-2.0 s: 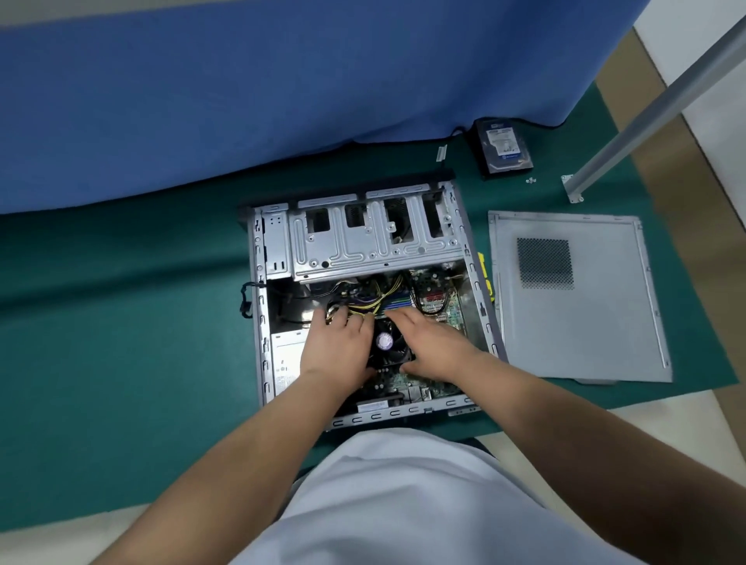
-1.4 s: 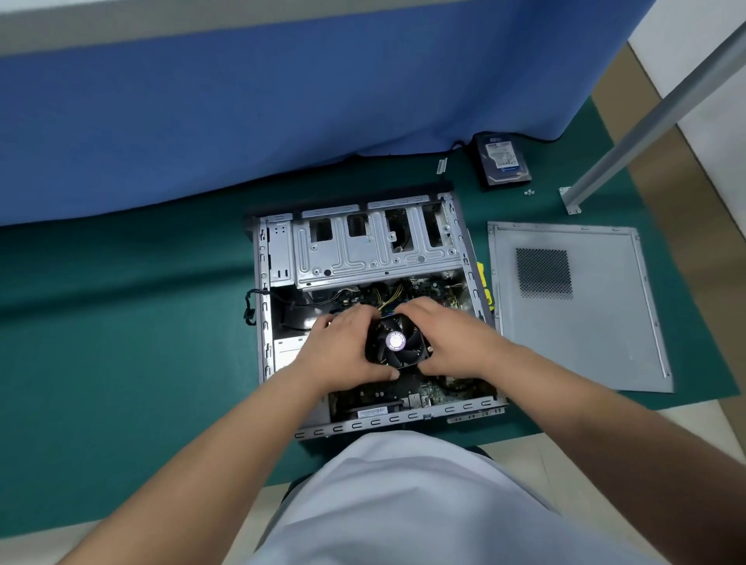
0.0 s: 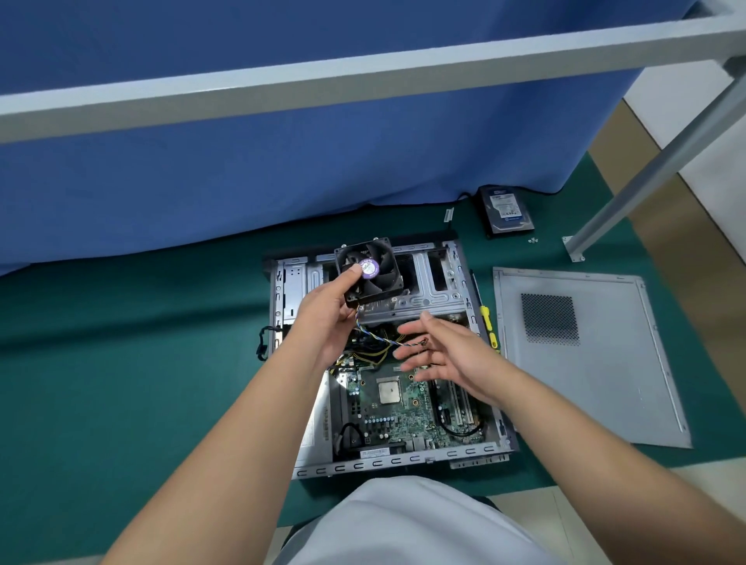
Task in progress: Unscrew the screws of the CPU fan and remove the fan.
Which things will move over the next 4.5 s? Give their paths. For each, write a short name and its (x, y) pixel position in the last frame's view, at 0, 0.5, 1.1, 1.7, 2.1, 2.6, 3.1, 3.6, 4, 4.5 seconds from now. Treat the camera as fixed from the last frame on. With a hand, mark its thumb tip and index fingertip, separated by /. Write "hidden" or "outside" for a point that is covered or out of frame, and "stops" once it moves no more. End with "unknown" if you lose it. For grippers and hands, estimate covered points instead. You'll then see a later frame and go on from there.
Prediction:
black CPU fan with heatsink: (369, 270) (349, 272) (365, 287) (390, 316) (399, 325) (406, 314) (432, 279) (498, 237) (524, 198) (511, 192)
left hand: (364, 268)/(366, 280) (346, 274)/(350, 282) (360, 292)/(359, 302) (386, 314)/(360, 310) (397, 324)/(374, 311) (400, 318)/(384, 312) (426, 265)/(410, 285) (472, 203)/(464, 233) (429, 243)/(410, 237) (426, 248)/(405, 241)
right hand: (419, 319)/(400, 335) (446, 287)/(438, 278) (444, 267)/(442, 262) (405, 279)/(400, 273) (406, 293)/(401, 282) (416, 282)/(411, 282) (446, 305)/(442, 262) (493, 254)/(505, 223) (508, 205)/(536, 202) (498, 197)/(523, 185)

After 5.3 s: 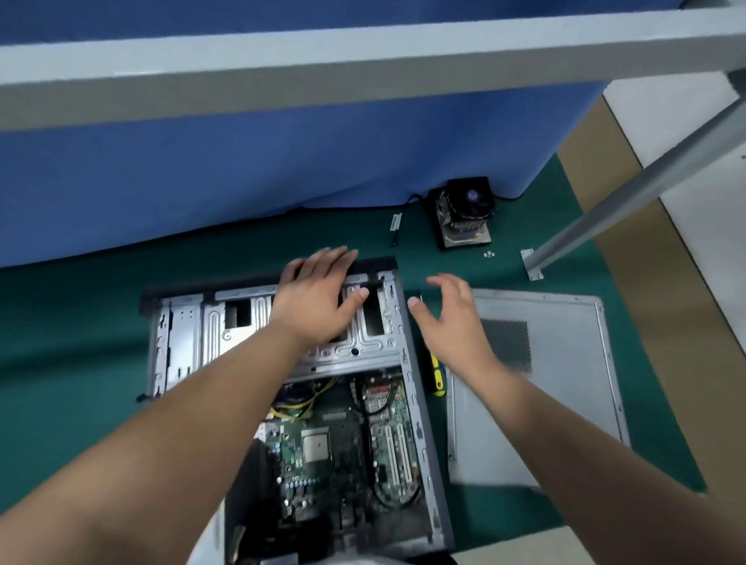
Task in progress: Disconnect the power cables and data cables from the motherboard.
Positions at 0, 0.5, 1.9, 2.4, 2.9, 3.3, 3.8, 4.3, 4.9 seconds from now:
thin cable with white connector: hidden hidden hidden hidden hidden hidden (350, 462) (342, 527) (288, 545)
left hand: (361, 286)/(349, 251) (275, 420)/(277, 368) (246, 434)/(241, 380) (244, 434)/(240, 380) (245, 434)/(240, 380) (245, 434)/(241, 380) (245, 434)/(241, 380) (244, 435)/(240, 382) (243, 442)/(239, 385)
right hand: (411, 301)/(427, 282) (391, 432)/(410, 370) (361, 477)/(364, 480) (362, 475)/(361, 479) (363, 477)/(361, 479) (370, 484)/(362, 482) (354, 471)/(343, 452) (332, 541)/(330, 539) (284, 555)/(280, 557)

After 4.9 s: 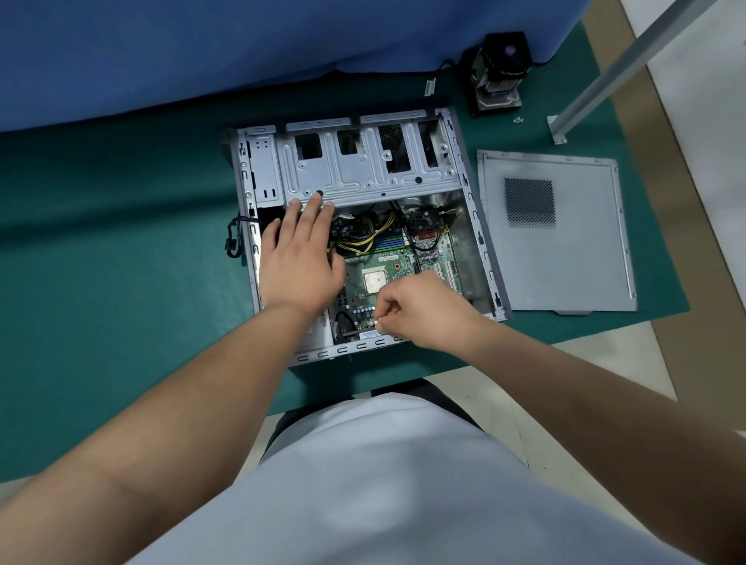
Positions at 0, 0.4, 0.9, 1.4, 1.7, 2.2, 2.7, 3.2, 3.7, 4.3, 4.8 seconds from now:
left hand: (332, 251)/(322, 205) (332, 251)/(322, 205) (331, 250)/(324, 206) (328, 249)/(324, 205) (329, 251)/(325, 205) (337, 247)/(333, 211) (459, 303)/(449, 304) (448, 307)/(449, 307) (452, 299)/(455, 301) (453, 304)/(452, 304) (460, 286)/(459, 290)
right hand: (382, 324)/(380, 324) (383, 332)/(377, 331) (378, 333)/(382, 326) (393, 316)/(388, 315) (406, 186)/(396, 159) (406, 178)/(395, 150) (405, 175)/(393, 149) stops

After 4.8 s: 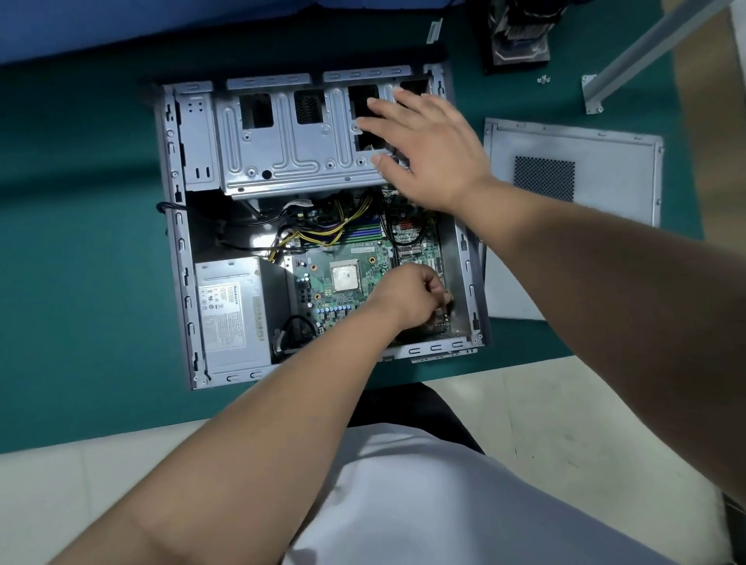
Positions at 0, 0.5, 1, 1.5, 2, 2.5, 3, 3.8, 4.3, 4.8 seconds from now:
black cable with orange connector: (436, 315) (431, 306) (410, 327) stops
black cable with yellow connector: (408, 245) (408, 245) (408, 245) (419, 229) (428, 217) stops
left hand: (439, 293)/(438, 299) (434, 300)/(433, 304) (406, 262)/(410, 248) (418, 226)/(416, 212) (433, 214)/(418, 221) (429, 212)/(420, 216) (430, 213)/(417, 218) (433, 210)/(421, 214) (434, 209)/(422, 211) (438, 203)/(426, 202)
right hand: (380, 152)/(368, 117) (390, 142)/(384, 106) (369, 139)/(364, 75) (360, 133)/(347, 66) (358, 128)/(345, 66) stops

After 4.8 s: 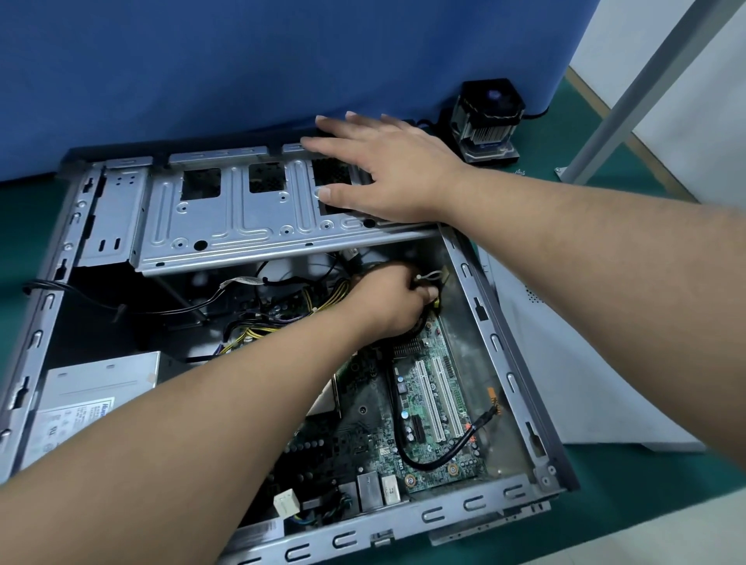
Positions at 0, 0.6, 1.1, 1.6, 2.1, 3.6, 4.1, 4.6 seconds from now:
black cable with yellow connector: (430, 305) (423, 330) (412, 335) stops
left hand: (434, 283)/(419, 286) (417, 320)/(428, 301) (390, 283)/(398, 267) (408, 277)/(399, 270) (405, 278)/(404, 262) (401, 271)/(396, 268) (394, 300)/(407, 281) (222, 315)/(249, 277)

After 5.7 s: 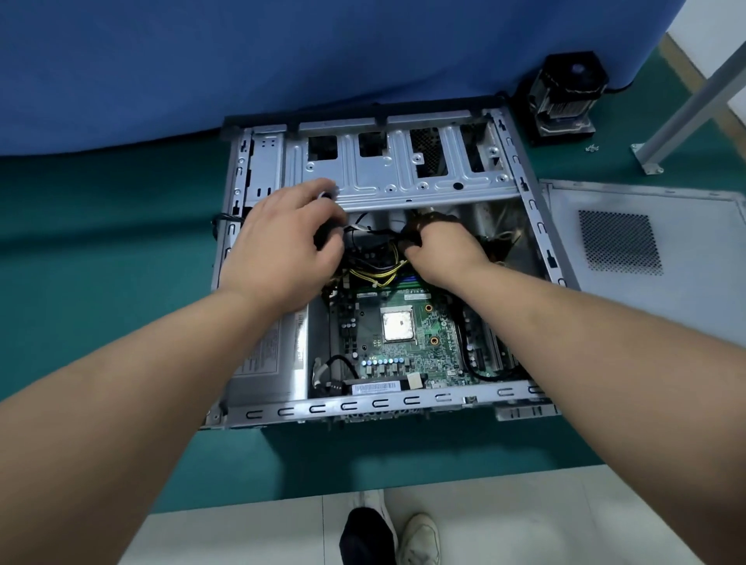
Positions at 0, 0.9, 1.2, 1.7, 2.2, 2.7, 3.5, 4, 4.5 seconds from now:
long black drive power cable: (230, 218) (230, 218) (349, 234) (286, 180) (293, 154) (263, 157) (261, 125) stops
left hand: (337, 230)/(342, 223) (298, 209)/(296, 224) (314, 234)/(296, 241) (291, 214)/(277, 207) (353, 202)/(347, 209) (333, 212)/(320, 206) (326, 206)/(309, 202) stops
right hand: (409, 248)/(411, 247) (352, 258)/(353, 258) (355, 220)/(355, 231) (345, 209)/(340, 219) (382, 250)/(377, 227) (407, 241)/(405, 232) (407, 244)/(396, 233) (408, 242)/(398, 233) (415, 245)/(405, 231)

